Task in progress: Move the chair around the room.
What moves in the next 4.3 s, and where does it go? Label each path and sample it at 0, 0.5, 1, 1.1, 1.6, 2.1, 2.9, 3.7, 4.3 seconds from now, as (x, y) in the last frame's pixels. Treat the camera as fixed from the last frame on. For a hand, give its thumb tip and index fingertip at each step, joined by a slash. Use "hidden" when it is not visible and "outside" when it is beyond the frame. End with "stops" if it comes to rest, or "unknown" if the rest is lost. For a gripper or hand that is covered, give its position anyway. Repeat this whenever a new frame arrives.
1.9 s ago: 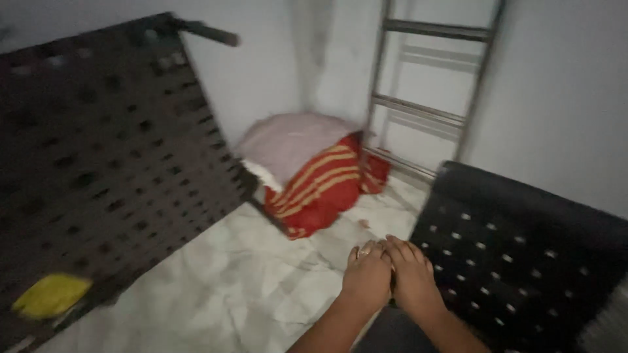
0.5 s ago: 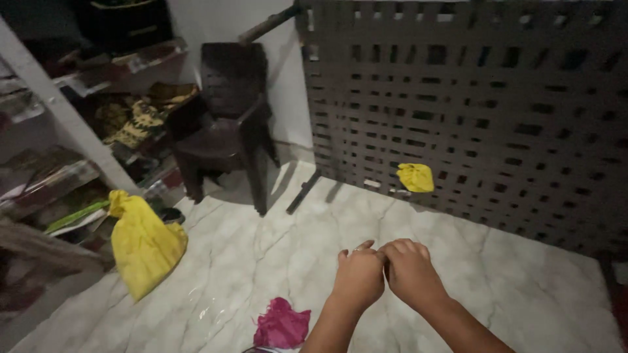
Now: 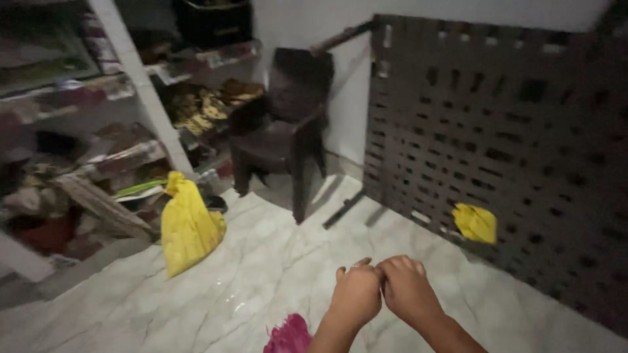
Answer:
left hand: (371, 286)/(379, 279) (354, 236)/(358, 232) (313, 208)/(318, 205) (299, 201)/(305, 198) (261, 169)/(271, 159) (267, 134)/(277, 125) (272, 113)/(280, 105) (264, 101)/(275, 96) (270, 92)/(280, 88)
right hand: (386, 277)/(378, 271) (363, 226)/(356, 222) (322, 201)/(318, 199) (310, 194)/(304, 189) (273, 159)/(271, 157) (280, 132)/(281, 130) (282, 108)/(283, 103) (274, 100)/(276, 97) (278, 88)/(281, 84)

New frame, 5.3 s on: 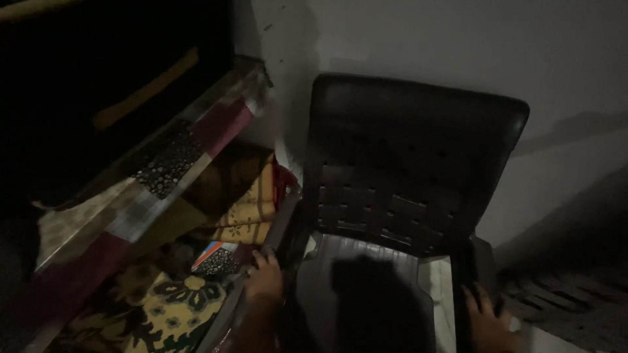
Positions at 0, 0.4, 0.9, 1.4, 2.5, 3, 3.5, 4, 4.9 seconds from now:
dark brown plastic armchair: (378, 240) (370, 239) (370, 237) (376, 244) outside outside outside hidden hidden
left hand: (280, 282)/(268, 249) (268, 277)/(245, 258) (266, 282)/(250, 262) (266, 284)/(249, 255) outside outside outside unknown
right hand: (471, 320)/(469, 292) (471, 328)/(490, 322) (472, 327)/(485, 332) (491, 323)/(493, 336) outside outside outside unknown

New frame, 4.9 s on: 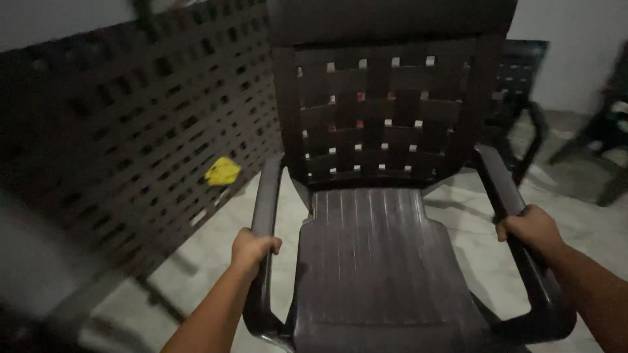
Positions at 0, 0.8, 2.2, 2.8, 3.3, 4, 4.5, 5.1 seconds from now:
dark brown plastic armchair: (371, 189) (469, 110) (460, 77) (464, 75) (471, 68) (472, 78) (498, 43) (515, 43)
left hand: (275, 246)/(259, 241) (382, 145)/(366, 139) (401, 95)/(389, 96) (405, 92)/(397, 94) (408, 90)/(395, 87) (408, 106)/(397, 107) (440, 67)/(427, 70) (454, 68)/(437, 63)
right hand: (502, 235)/(521, 225) (589, 167)/(612, 163) (527, 107)/(533, 111) (536, 101)/(543, 104) (539, 94)/(549, 93) (545, 112)/(562, 106) unknown

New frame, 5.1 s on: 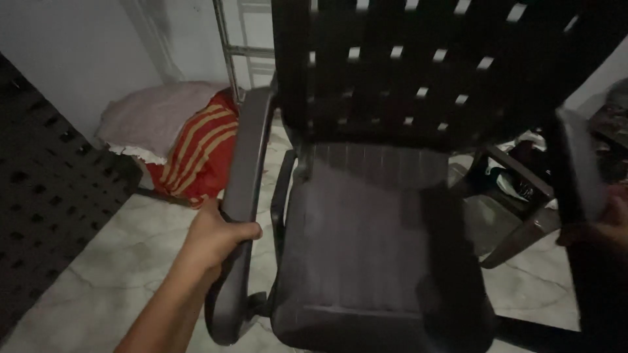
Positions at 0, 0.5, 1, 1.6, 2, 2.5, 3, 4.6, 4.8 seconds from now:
dark brown plastic armchair: (385, 152) (378, 150) (361, 161) (364, 156) (372, 152) (360, 158) (364, 160) (345, 136) (345, 136)
left hand: (260, 233)/(236, 208) (261, 231)/(240, 214) (266, 223)/(251, 213) (276, 202)/(270, 200) (292, 190)/(281, 195) (294, 196)/(281, 198) (292, 199)/(284, 199) (308, 184)/(304, 177) (300, 166)/(296, 151)
right hand: (554, 232)/(564, 218) (520, 233)/(539, 210) (497, 226)/(512, 208) (489, 214)/(506, 208) (471, 195)/(487, 182) (447, 208)/(466, 192) (451, 216)/(473, 199) (373, 199)/(374, 182) (336, 175)/(332, 154)

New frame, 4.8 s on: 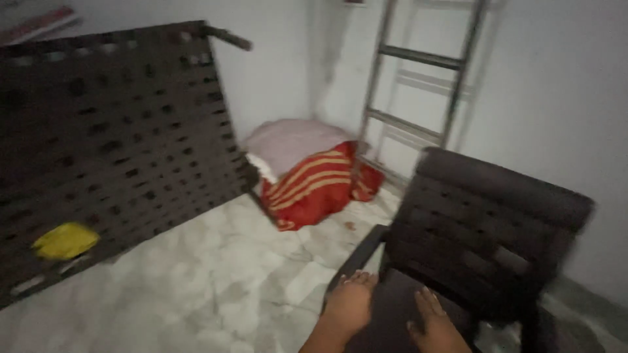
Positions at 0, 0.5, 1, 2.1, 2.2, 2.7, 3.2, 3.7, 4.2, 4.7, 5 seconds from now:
left hand: (362, 302)/(370, 279) (301, 309)/(292, 271) outside unknown
right hand: (408, 327)/(418, 296) (314, 306)/(303, 269) outside/(185, 333) outside outside outside outside outside outside outside outside

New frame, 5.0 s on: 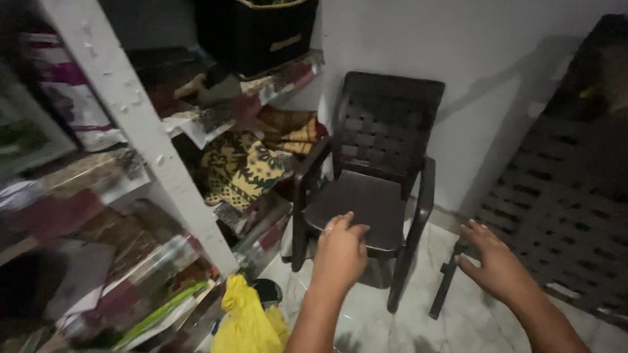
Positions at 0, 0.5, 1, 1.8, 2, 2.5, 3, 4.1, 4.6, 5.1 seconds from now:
dark brown plastic armchair: (371, 176) (371, 176) (371, 176) (371, 176) (371, 176) (371, 176) (385, 160) (384, 168) (390, 145) (395, 139)
left hand: (360, 245)/(366, 227) (340, 209)/(346, 201) (354, 170)/(359, 163) (343, 144)/(344, 141) (337, 156)/(338, 151) (320, 173)/(310, 167) (314, 188)/(304, 181) (317, 180)/(307, 168) (324, 146)/(317, 148) (324, 141)/(314, 141)
right hand: (458, 261)/(465, 229) (433, 240)/(440, 213) (437, 200)/(443, 188) (434, 207)/(437, 207) (422, 217)/(425, 218) (404, 210)/(409, 213) (412, 201)/(419, 207) (459, 220)/(447, 228) (463, 193)/(465, 202) (463, 168)/(466, 175)

